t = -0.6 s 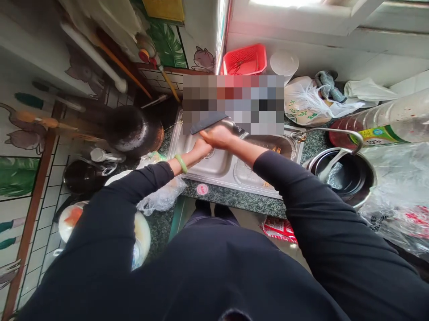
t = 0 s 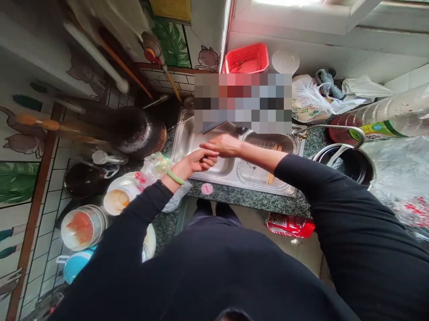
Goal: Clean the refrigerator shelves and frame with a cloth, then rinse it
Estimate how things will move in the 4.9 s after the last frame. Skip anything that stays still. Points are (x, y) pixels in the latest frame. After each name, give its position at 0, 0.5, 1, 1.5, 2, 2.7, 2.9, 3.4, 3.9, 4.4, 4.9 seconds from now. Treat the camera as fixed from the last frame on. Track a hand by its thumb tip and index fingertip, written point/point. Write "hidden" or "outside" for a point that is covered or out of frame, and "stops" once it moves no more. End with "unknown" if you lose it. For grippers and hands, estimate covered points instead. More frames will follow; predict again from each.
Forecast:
green and grey cloth: hidden (205, 140) (207, 151) (208, 144) (209, 142) (208, 157) (204, 144) (216, 150) (318, 234) outside outside
left hand: (217, 157)/(211, 155) (210, 161)/(222, 152) (209, 152)/(215, 145) (214, 151)/(213, 147) (220, 150)/(210, 148) (214, 146)/(215, 152) (214, 145)/(215, 149) (221, 155)/(218, 154) (302, 221)/(313, 219) outside outside
right hand: (211, 151)/(201, 148) (209, 155)/(216, 153) (212, 160)/(209, 160) (208, 140)/(207, 138) (208, 137)/(204, 134) (212, 143)/(212, 141) (220, 140)/(211, 143) (223, 153)/(221, 151) (326, 251)/(320, 233) outside outside

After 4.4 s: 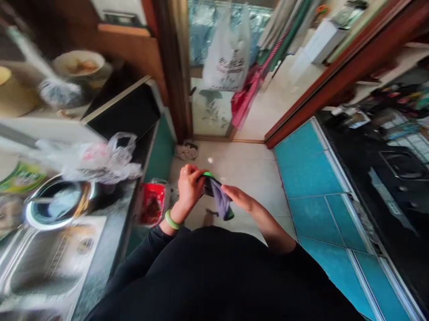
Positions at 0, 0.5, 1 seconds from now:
green and grey cloth: (218, 195) (282, 126) (339, 77)
left hand: (202, 175)/(207, 171) (278, 115)/(279, 117) (334, 67)/(334, 65)
right hand: (219, 185)/(218, 197) (290, 125)/(285, 126) (357, 80)/(355, 81)

